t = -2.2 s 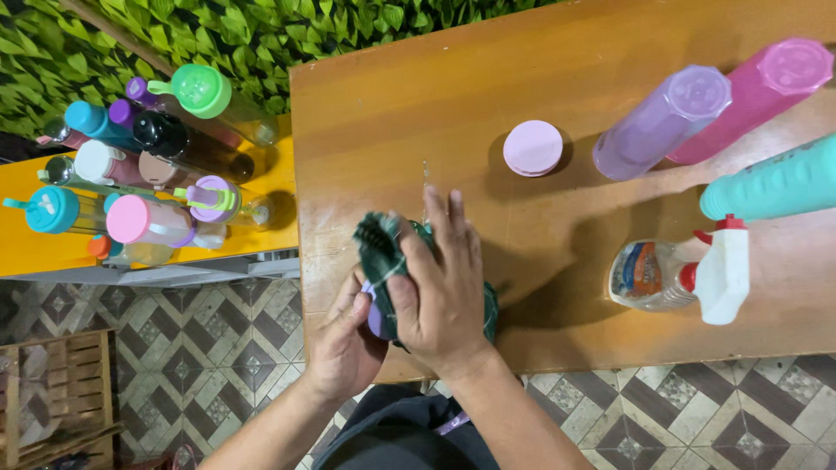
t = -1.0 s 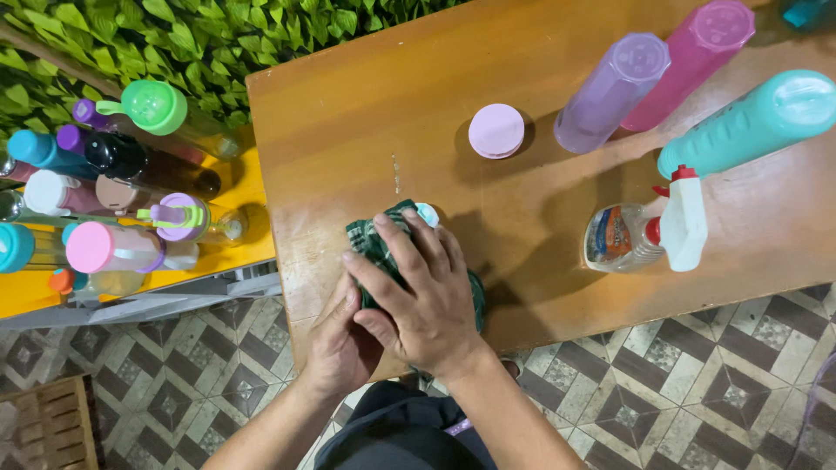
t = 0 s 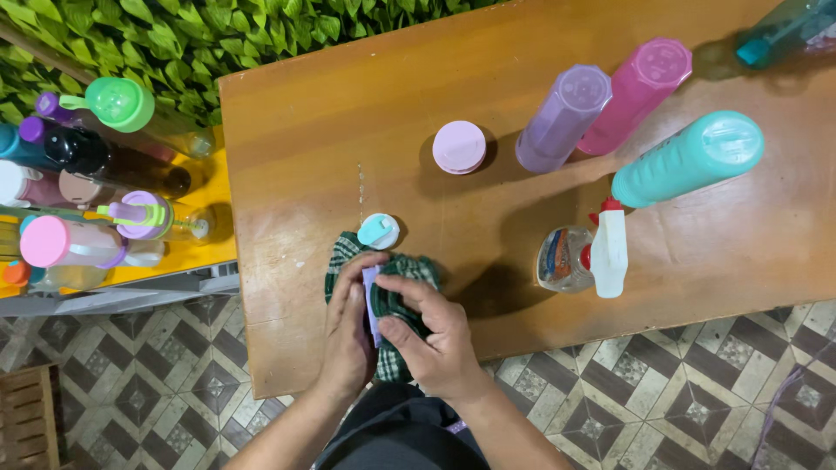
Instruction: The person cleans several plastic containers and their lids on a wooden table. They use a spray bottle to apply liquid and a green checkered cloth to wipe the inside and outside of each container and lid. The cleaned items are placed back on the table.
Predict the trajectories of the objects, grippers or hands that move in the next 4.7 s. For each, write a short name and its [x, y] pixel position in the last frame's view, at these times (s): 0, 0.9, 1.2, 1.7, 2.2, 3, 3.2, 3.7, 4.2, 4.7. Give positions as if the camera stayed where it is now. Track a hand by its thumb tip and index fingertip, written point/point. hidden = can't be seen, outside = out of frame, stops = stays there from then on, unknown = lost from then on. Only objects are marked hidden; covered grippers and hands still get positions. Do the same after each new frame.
purple round lid: [372, 305] [300, 293] [302, 290] [301, 286] [270, 291] [297, 315] [303, 320] [287, 313] [233, 310] [261, 308]
green checkered cloth: [398, 294] [377, 268] [378, 293] [356, 301] [325, 289] [333, 275] [335, 307] [333, 306] [338, 288] [321, 285]
left hand: [357, 284]/[378, 261] [265, 278]/[326, 250] [259, 290]/[319, 247] [247, 275]/[320, 250] [230, 266]/[294, 250] [264, 277]/[322, 275] [275, 295]/[325, 278] [256, 329]/[296, 272] [198, 326]/[238, 278] [227, 325]/[275, 273]
right hand: [388, 322]/[384, 292] [320, 300]/[299, 273] [318, 338]/[319, 268] [317, 346]/[278, 301] [305, 319]/[255, 278] [287, 323]/[252, 303] [320, 294]/[306, 271] [318, 286]/[315, 265] [270, 288]/[259, 268] [301, 289]/[289, 272]

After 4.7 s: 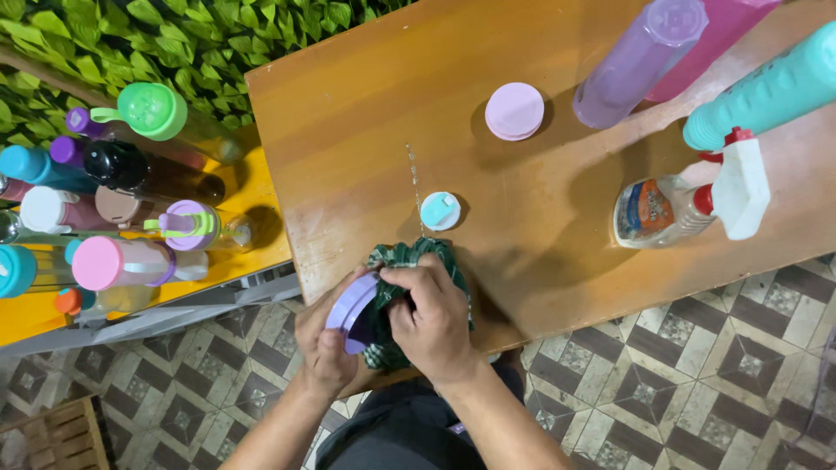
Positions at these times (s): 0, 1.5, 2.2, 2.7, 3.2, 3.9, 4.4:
purple round lid: [355, 311] [334, 213] [345, 191] stops
pink round lid: [515, 111] [515, 111] [515, 111] [521, 112] [511, 180] [544, 196] [546, 211]
green checkered cloth: [405, 281] [478, 267] [503, 259] stops
clear spray bottle with white trigger head: [690, 204] [690, 204] [690, 204] [690, 204] [659, 241] [665, 244] [734, 206]
left hand: [330, 332]/[357, 273] [355, 227]/[307, 191] [453, 168]/[432, 117] [529, 114]/[498, 69] [502, 180]/[483, 161] [490, 183]/[510, 183] [484, 196]/[522, 182]
right hand: [395, 287]/[386, 270] [520, 215]/[513, 192] [554, 257]/[561, 242] [649, 257]/[775, 201] [640, 246]/[638, 197] [649, 255]/[640, 216] [685, 199]/[699, 160]

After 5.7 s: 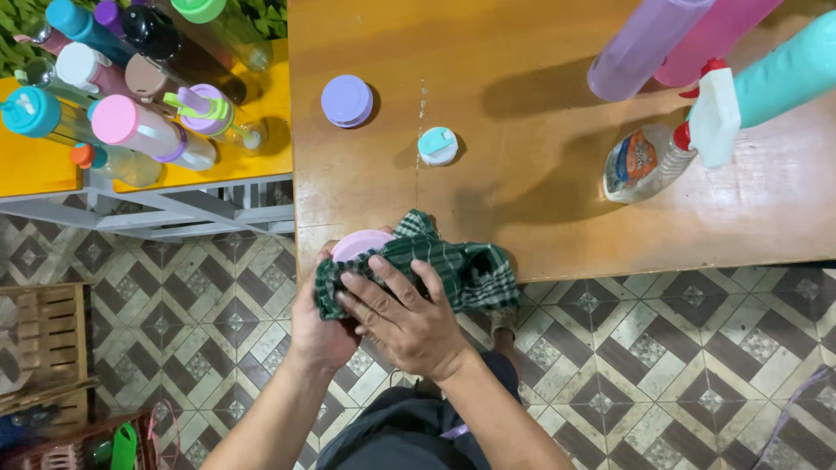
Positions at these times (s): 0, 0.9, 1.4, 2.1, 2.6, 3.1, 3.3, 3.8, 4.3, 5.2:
pink round lid: [362, 255] [462, 255] [447, 296] [348, 274] [368, 294] [486, 326] [472, 317] [504, 328] [420, 304] [331, 249]
green checkered cloth: [425, 265] [470, 260] [444, 239] [425, 232] [440, 233] [490, 250] [510, 248] [516, 247] [460, 226] [435, 221]
left hand: [322, 258]/[358, 247] [416, 270]/[446, 257] [404, 292]/[416, 258] [313, 261]/[325, 229] [330, 292]/[346, 262] [439, 305]/[459, 290] [421, 325]/[444, 299] [448, 304]/[472, 286] [375, 269]/[400, 254] [291, 218]/[315, 214]
right hand: [362, 318]/[342, 286] [481, 330]/[450, 286] [469, 344]/[443, 266] [341, 311]/[327, 232] [410, 287]/[359, 264] [526, 316]/[492, 286] [564, 316]/[522, 275] [543, 304]/[515, 281] [437, 271]/[413, 242] [362, 239]/[349, 196]

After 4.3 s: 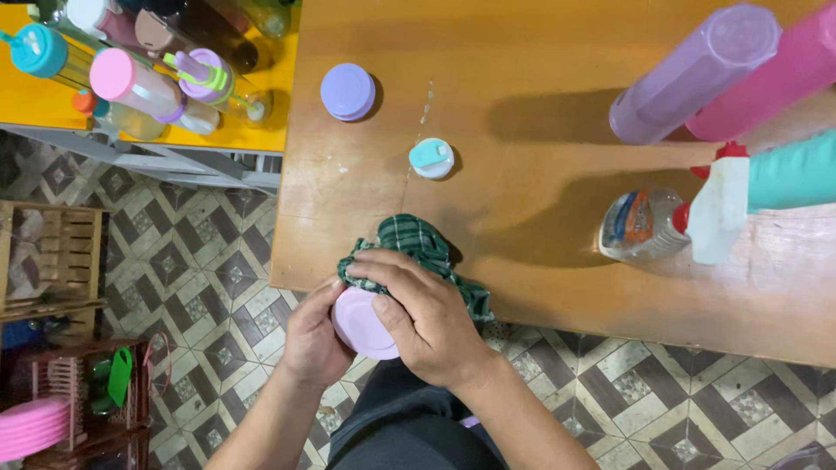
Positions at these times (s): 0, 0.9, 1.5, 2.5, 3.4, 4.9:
pink round lid: [368, 322] [289, 254] [400, 292] [324, 251] [361, 239] [347, 210]
green checkered cloth: [415, 255] [381, 243] [428, 265] [405, 248] [344, 161] [366, 235]
left hand: [332, 278]/[360, 267] [256, 214]/[281, 213] [363, 265]/[353, 221] [315, 222]/[336, 201] [354, 232]/[362, 184] [284, 199]/[358, 185]
right hand: [374, 300]/[357, 266] [298, 258]/[294, 211] [423, 293]/[418, 250] [332, 247]/[332, 197] [366, 221]/[358, 183] [326, 250]/[323, 238]

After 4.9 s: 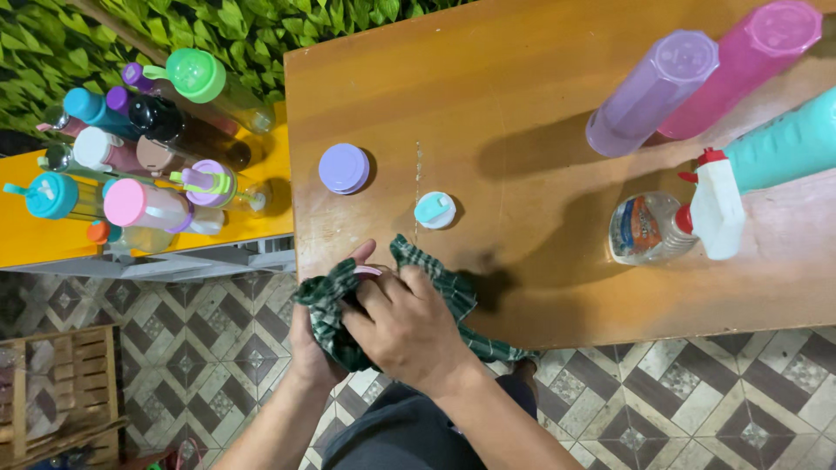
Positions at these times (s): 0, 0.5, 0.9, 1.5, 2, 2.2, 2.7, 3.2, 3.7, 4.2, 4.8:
pink round lid: [367, 273] [368, 311] [401, 307] [335, 319] [293, 322] [285, 322] [307, 320] [379, 323] [407, 302] [306, 294] [311, 283]
green checkered cloth: [392, 294] [401, 310] [421, 318] [433, 289] [404, 307] [402, 315] [409, 315] [414, 308] [436, 317] [400, 290] [350, 312]
left hand: [306, 278]/[370, 245] [333, 273]/[387, 245] [364, 293]/[408, 254] [289, 300]/[344, 266] [256, 292]/[316, 277] [242, 294]/[300, 270] [259, 314]/[314, 279] [345, 321]/[382, 278] [389, 292]/[409, 267] [278, 323]/[316, 269] [287, 250]/[336, 245]
right hand: [358, 319]/[352, 307] [397, 303]/[399, 290] [423, 337]/[432, 330] [360, 307]/[360, 284] [302, 308]/[310, 297] [314, 322]/[313, 305] [323, 373]/[323, 367] [423, 342]/[418, 312] [448, 308]/[448, 304] [311, 333]/[316, 325] [355, 275]/[350, 258]

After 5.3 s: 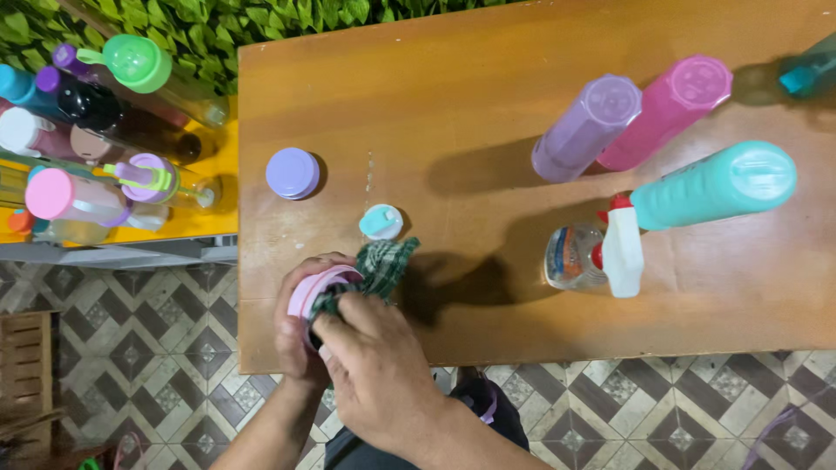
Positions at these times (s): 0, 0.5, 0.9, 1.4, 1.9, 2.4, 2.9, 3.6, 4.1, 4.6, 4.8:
pink round lid: [323, 300] [326, 319] [287, 321] [271, 310] [323, 329] [337, 326] [270, 256] [290, 240] stops
small white and teal cap: [380, 222] [380, 222] [380, 222] [380, 222] [380, 222] [380, 222] [380, 222] [380, 222] [426, 227] [458, 227] [460, 230]
green checkered cloth: [372, 277] [354, 315] [336, 321] [326, 307] [352, 323] [364, 320] [364, 325] [398, 307] stops
clear spray bottle with white trigger head: [594, 256] [594, 256] [594, 256] [594, 256] [594, 256] [594, 256] [594, 256] [594, 256] [594, 256] [565, 296] [564, 309]
left hand: [280, 321]/[324, 263] [288, 321]/[342, 277] [240, 331]/[293, 281] [211, 291]/[275, 265] [283, 310]/[337, 280] [292, 327]/[338, 280] [267, 264]/[251, 224] [380, 257]/[370, 210] [444, 242]/[429, 204] [448, 233]/[443, 201] [460, 244]/[446, 204]
right hand: [328, 358]/[320, 330] [365, 333]/[367, 301] [301, 315]/[299, 303] [291, 330]/[290, 317] [331, 315]/[332, 293] [359, 324]/[351, 305] [377, 307]/[358, 289] [455, 292]/[473, 266] [576, 315]/[699, 268] [561, 311]/[550, 263] [553, 314]/[550, 282]

